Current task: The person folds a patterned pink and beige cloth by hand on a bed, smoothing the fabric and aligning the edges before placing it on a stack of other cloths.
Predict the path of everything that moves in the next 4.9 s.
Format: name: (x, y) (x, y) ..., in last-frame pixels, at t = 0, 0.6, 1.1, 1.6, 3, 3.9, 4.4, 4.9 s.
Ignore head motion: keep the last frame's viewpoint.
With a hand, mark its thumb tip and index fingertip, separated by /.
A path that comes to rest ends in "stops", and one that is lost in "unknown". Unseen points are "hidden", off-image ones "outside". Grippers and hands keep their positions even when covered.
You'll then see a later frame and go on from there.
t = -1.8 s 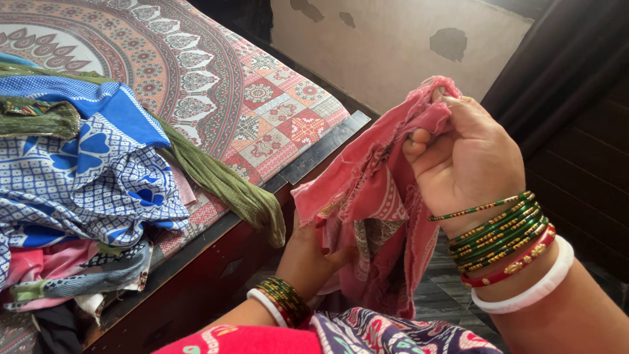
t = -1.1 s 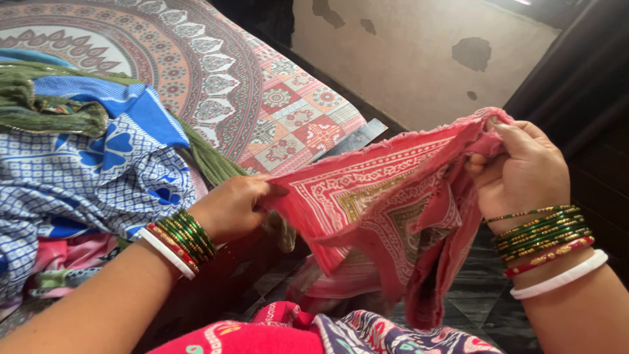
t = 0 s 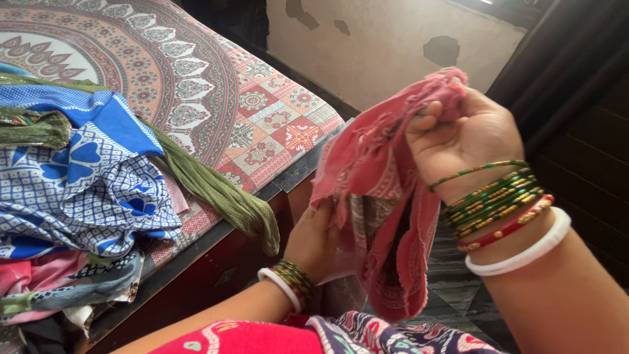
pink and beige paisley cloth: (381, 197) (336, 207) (334, 203) (351, 212) (342, 219) (365, 214) (354, 210) (318, 202)
left hand: (339, 226)/(331, 198) (232, 157)/(230, 149) (212, 133)/(213, 129) (214, 165)/(219, 155) (187, 150)/(182, 144) (355, 145)/(365, 137) (387, 156)/(403, 147) (337, 145)/(345, 135)
right hand: (454, 86)/(458, 87) (446, 140)/(448, 148) (460, 129)/(464, 136) (461, 137)/(463, 141) (455, 164)/(454, 178) (452, 246)/(459, 250) (412, 180)/(406, 158) (364, 155)/(351, 149)

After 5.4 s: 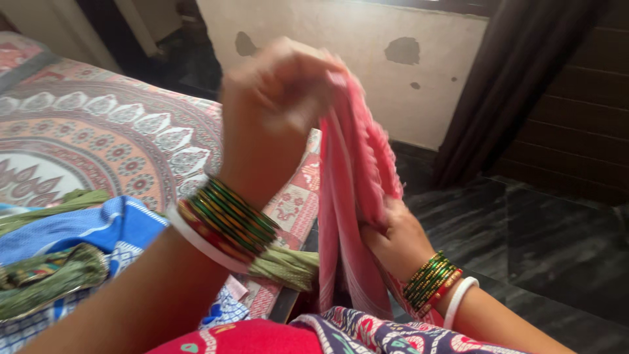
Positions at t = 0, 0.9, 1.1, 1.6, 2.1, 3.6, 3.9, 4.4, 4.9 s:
pink and beige paisley cloth: (354, 197) (275, 248) (263, 267) (278, 263) (303, 244) (414, 249) (356, 275) (295, 278) (331, 253)
left hand: (331, 84)/(336, 75) (8, 215)/(1, 201) (7, 268)/(6, 250) (41, 210)/(41, 204) (63, 184)/(58, 176) (127, 261)/(131, 260) (17, 343)/(25, 332) outside outside
right hand: (363, 227)/(364, 215) (411, 191)/(403, 190) (395, 228)/(385, 224) (439, 282)/(445, 268) (508, 216)/(498, 205) outside (559, 127)/(539, 131) (435, 107)/(433, 104) (407, 34)/(403, 24)

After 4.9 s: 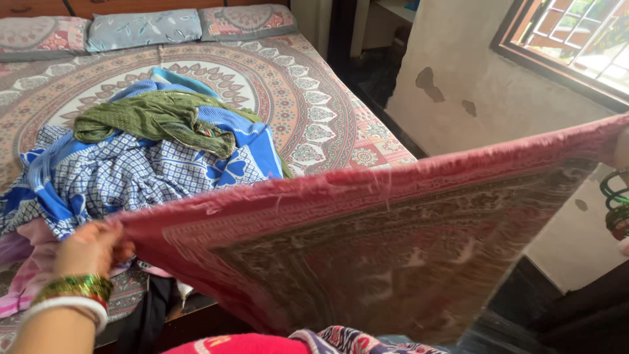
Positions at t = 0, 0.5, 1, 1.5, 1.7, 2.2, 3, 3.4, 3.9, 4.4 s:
pink and beige paisley cloth: (378, 246) (291, 190) (319, 153) (297, 112) (292, 127) (284, 167) (280, 184) (283, 183) (284, 180) (289, 188)
left hand: (116, 226)/(118, 230) (59, 160)/(22, 148) (121, 40)/outside outside (157, 33)/outside (189, 109)/(152, 84) (196, 125)/(166, 118) (202, 126)/(176, 119) (210, 199)/(184, 178) (156, 273)/(133, 269)
right hand: (571, 117)/(573, 108) (547, 96)/(556, 82) (504, 26)/(522, 8) outside (436, 20)/(402, 29) (353, 78)/(346, 93) (325, 132)/(348, 115) (329, 167)/(341, 146) (385, 221)/(400, 201) (403, 224)/(419, 219)

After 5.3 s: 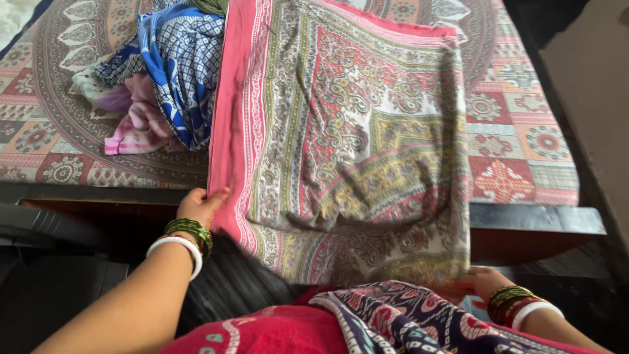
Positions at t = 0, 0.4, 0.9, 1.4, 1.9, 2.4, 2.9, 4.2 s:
pink and beige paisley cloth: (344, 157) (350, 175) (344, 187) (343, 178) (335, 164) (332, 189) stops
left hand: (225, 196)/(218, 206) (210, 224)/(213, 231) (190, 291)/(191, 293) (113, 248)/(108, 249) (104, 230)/(105, 214) (114, 244)/(125, 231) (124, 248)/(142, 243) (164, 260)/(163, 254)
right hand: (453, 277)/(455, 280) (492, 259)/(487, 261) (511, 289)/(511, 296) (600, 265)/(589, 262) (607, 246)/(606, 231) (586, 276)/(584, 264) (596, 282)/(590, 271) outside

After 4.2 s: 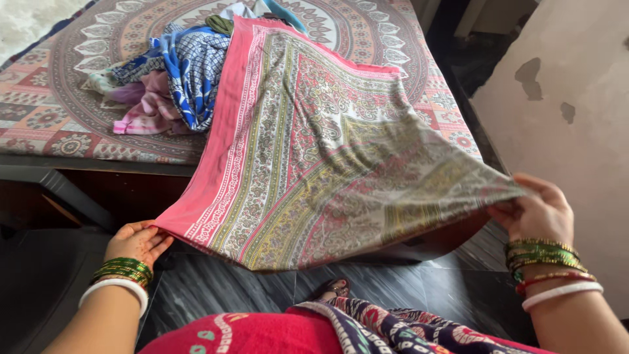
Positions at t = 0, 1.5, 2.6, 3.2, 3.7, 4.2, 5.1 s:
pink and beige paisley cloth: (319, 157) (320, 133) (315, 156) (324, 158) (319, 155) (294, 122) (303, 97)
left hand: (153, 226)/(153, 221) (210, 249)/(208, 234) (116, 222)/(120, 215) (148, 221)/(155, 215) (113, 226)/(111, 224) outside outside
right hand: (518, 193)/(516, 180) (551, 79)/(547, 60) (542, 255)/(538, 246) (532, 246)/(526, 237) (540, 257)/(536, 250) (585, 163)/(579, 148) (497, 127)/(500, 113)

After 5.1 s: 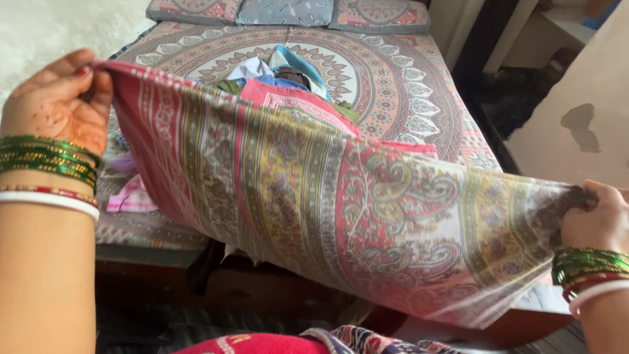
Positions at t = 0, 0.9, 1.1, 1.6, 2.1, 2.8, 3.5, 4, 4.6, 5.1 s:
pink and beige paisley cloth: (329, 192) (341, 150) (340, 155) (338, 163) (325, 158) (337, 170) (353, 129) (357, 128) (388, 83) (448, 140)
left hand: (82, 69)/(80, 54) (228, 60)/(223, 60) (232, 77)/(229, 75) (231, 96)/(230, 93) (225, 97)/(224, 93) (233, 97)/(229, 89) (414, 107)/(419, 106) outside/(360, 2) outside unknown
right hand: (583, 209)/(586, 190) (461, 129)/(459, 128) (449, 130)/(450, 131) (432, 147)/(433, 150) (439, 158)/(440, 160) (439, 163)/(444, 166) (422, 113)/(429, 104) (445, 189)/(456, 186) (573, 148)/(587, 143) outside

